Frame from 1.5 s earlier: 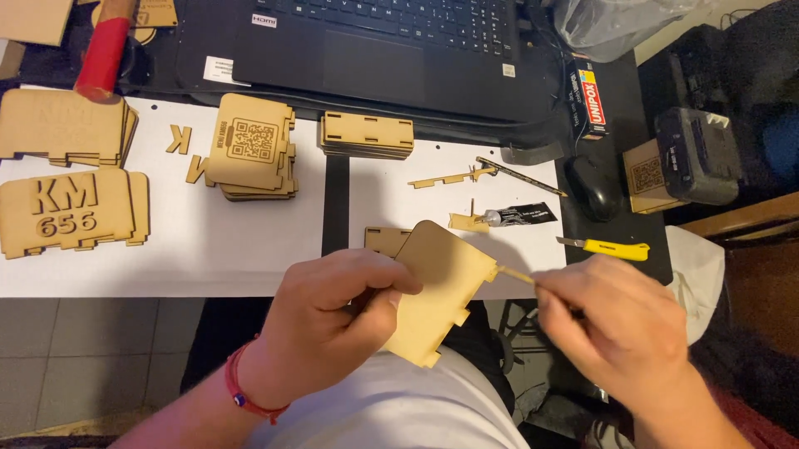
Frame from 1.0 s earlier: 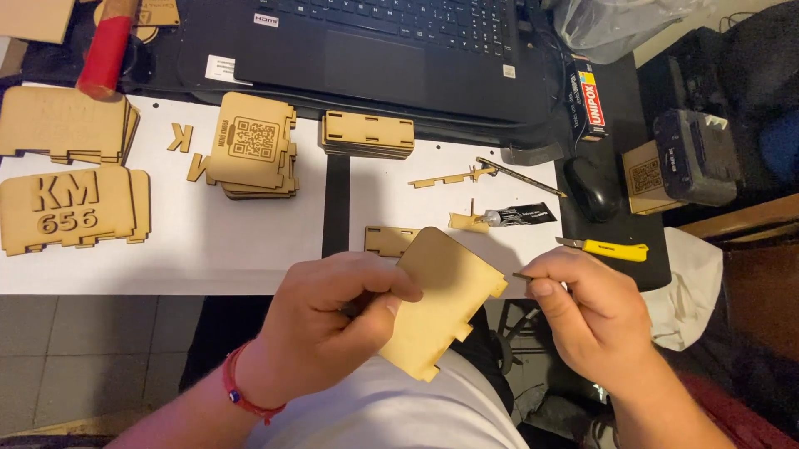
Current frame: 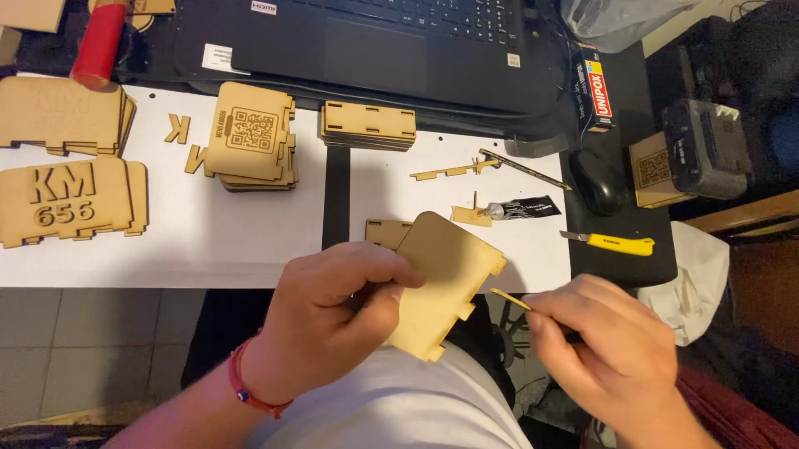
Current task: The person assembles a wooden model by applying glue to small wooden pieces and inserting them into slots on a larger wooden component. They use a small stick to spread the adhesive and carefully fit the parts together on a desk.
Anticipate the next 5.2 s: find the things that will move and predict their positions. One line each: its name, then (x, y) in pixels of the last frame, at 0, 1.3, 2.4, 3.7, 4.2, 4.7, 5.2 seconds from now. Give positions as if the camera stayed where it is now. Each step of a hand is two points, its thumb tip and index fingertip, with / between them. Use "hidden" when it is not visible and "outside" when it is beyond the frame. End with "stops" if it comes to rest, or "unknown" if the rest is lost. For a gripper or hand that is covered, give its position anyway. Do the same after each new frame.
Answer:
plain wooden panel with three tabs: (439, 283) (441, 277) (382, 254) (388, 249) stops
small wooden glue stick: (517, 302) (487, 319) (483, 224) (481, 229) (485, 228) (486, 227) (491, 225)
left hand: (387, 288)/(413, 285) (386, 284)/(415, 279) (339, 256)/(362, 250) (348, 253)/(372, 243) stops
right hand: (536, 312)/(530, 308) (509, 329)/(503, 319) (499, 241)/(489, 240) (488, 246)/(486, 234) (493, 246)/(492, 233) (499, 243)/(491, 231) (507, 235)/(487, 245)

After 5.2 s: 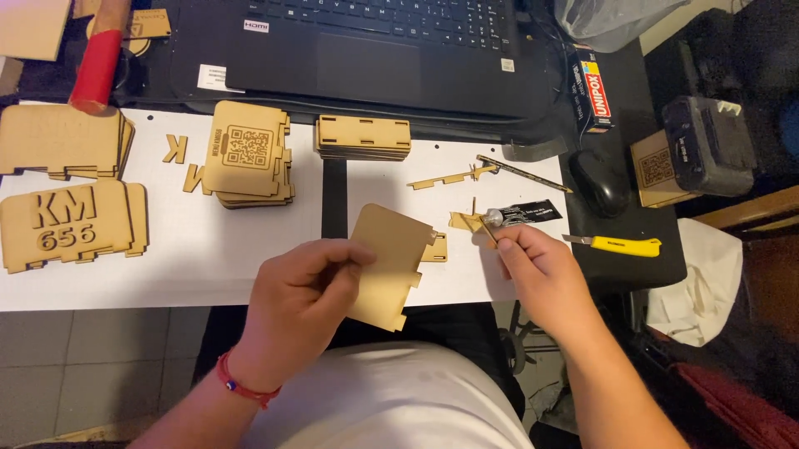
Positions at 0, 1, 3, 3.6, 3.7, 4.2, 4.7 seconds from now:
plain wooden panel with three tabs: (386, 266) (398, 267) (415, 256) (430, 256) stops
small wooden glue stick: (491, 233) (536, 217) (654, 210) (489, 315) (489, 314) (488, 318) (493, 323)
left hand: (347, 269)/(370, 261) (361, 272)/(385, 261) (387, 260)/(400, 248) (395, 278)/(411, 265) stops
right hand: (507, 242)/(488, 253) (550, 225)/(555, 222) (673, 234)/(684, 263) (509, 318)/(519, 323) (508, 317)/(516, 322) (508, 321)/(515, 324) (512, 329)/(525, 332)

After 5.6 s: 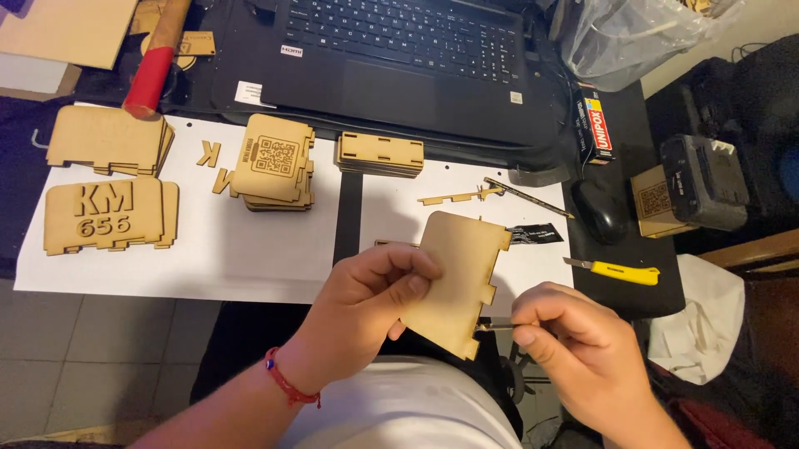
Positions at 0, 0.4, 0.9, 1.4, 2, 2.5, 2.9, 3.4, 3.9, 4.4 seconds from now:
plain wooden panel with three tabs: (454, 282) (457, 286) (458, 292) (461, 293) (458, 295) (461, 295) (463, 297) (466, 302) stops
small wooden glue stick: (502, 327) (504, 321) (504, 329) (497, 336) (522, 322) (535, 312) (534, 305) (533, 323) (537, 318) (507, 341)
left hand: (423, 282)/(435, 276) (424, 285)/(436, 279) (428, 288)/(439, 283) (431, 291)/(445, 285) (434, 294)/(446, 290) (436, 295)/(448, 290) (436, 300)/(448, 293) (438, 304)/(452, 294) (439, 306)/(451, 298) (439, 303)/(447, 301)
right hand: (519, 330)/(520, 333) (520, 322)/(521, 320) (518, 335)/(519, 328) (514, 341)/(511, 340) (532, 329)/(537, 321) (547, 317)/(553, 317) (545, 311)/(556, 314) (539, 321)/(551, 330) (544, 317)/(558, 326) (527, 345)/(525, 334)

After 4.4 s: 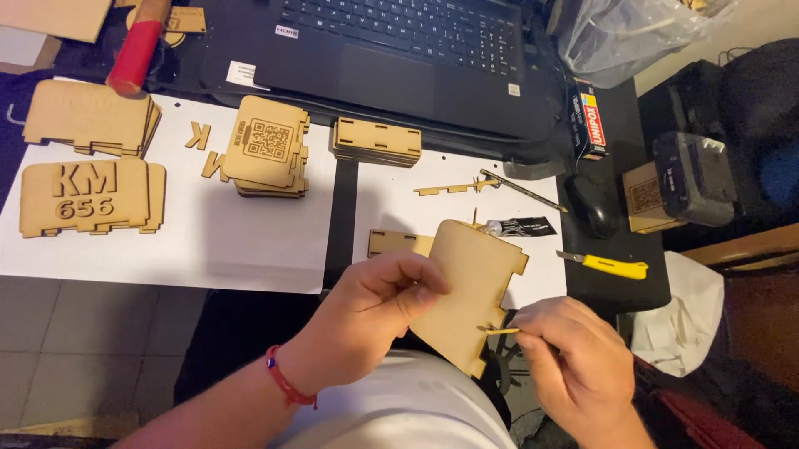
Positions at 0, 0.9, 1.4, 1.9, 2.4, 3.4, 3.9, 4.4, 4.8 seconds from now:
plain wooden panel with three tabs: (464, 294) (481, 289) (474, 277) (472, 278) (457, 281) (468, 287) (470, 290) (473, 296) (473, 300)
small wooden glue stick: (504, 332) (501, 354) (505, 353) (505, 354) (541, 342) (507, 326) (488, 346) (490, 345) (528, 332)
left hand: (436, 293)/(446, 291) (441, 291)/(450, 295) (426, 290)/(452, 284) (426, 292)/(451, 285) (429, 279)/(439, 280) (442, 259)/(465, 239) (442, 265)/(459, 240) (444, 267)/(463, 244) (448, 275)/(469, 247)
right hand: (525, 336)/(523, 325) (522, 358)/(517, 341) (525, 367)/(525, 351) (527, 371)/(527, 352) (556, 349)/(544, 338) (518, 340)/(524, 334) (507, 359)/(504, 349) (511, 358)/(506, 348) (544, 333)/(543, 342)

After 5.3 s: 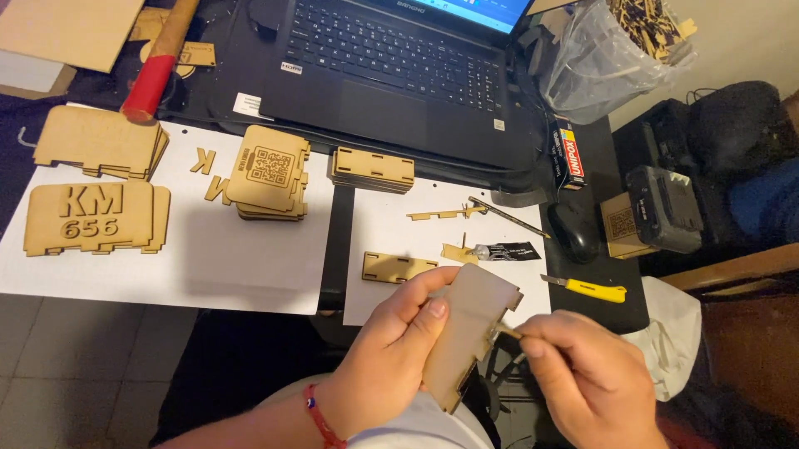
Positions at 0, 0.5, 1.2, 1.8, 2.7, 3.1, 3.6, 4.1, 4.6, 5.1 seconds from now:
plain wooden panel with three tabs: (466, 333) (465, 338) (465, 351) (458, 353) (452, 367) (454, 370) (452, 369) (445, 355) (394, 238) (431, 230)
small wooden glue stick: (511, 332) (505, 343) (523, 332) (521, 342) (521, 373) (535, 375) (536, 374) (508, 362) (488, 301) (484, 280)
left hand: (443, 299)/(468, 279) (441, 305)/(463, 281) (451, 316)/(479, 295) (448, 320)/(472, 299) (440, 328)/(469, 313) (440, 332)/(469, 316) (438, 330)/(468, 315) (433, 318)/(457, 300) (374, 231)/(385, 198) (424, 225)/(434, 211)
right hand: (531, 344)/(520, 338) (524, 357)/(520, 356) (543, 341)/(540, 338) (549, 353)/(539, 349) (536, 385)/(534, 377) (557, 388)/(555, 384) (544, 379)/(559, 372) (521, 373)/(523, 368) (502, 307)/(499, 299) (497, 291)/(494, 281)

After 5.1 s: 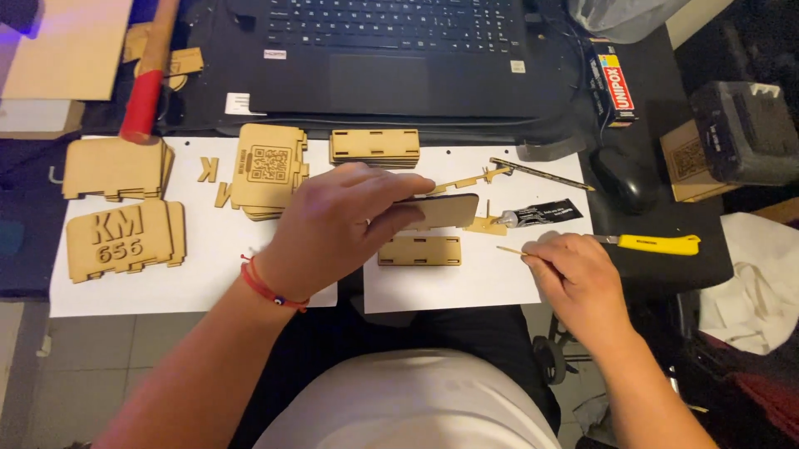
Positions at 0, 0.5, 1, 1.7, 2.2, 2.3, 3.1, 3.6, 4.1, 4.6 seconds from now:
plain wooden panel with three tabs: (427, 212) (452, 233) (429, 229) (419, 230) stops
left hand: (419, 207)/(428, 190) (443, 231)/(445, 214) (397, 226)/(410, 209) (391, 224)/(405, 213) (390, 225)/(402, 216) (390, 226)/(402, 216) (399, 231)/(399, 220) stops
right hand: (529, 261)/(526, 250) (479, 255)/(474, 211) (475, 228)/(472, 213) (472, 232)/(449, 210) (472, 233)/(445, 211) (470, 232)/(446, 209) (467, 234)/(442, 212) (467, 242)/(443, 214) (472, 244)/(449, 225) (460, 241)/(444, 230)

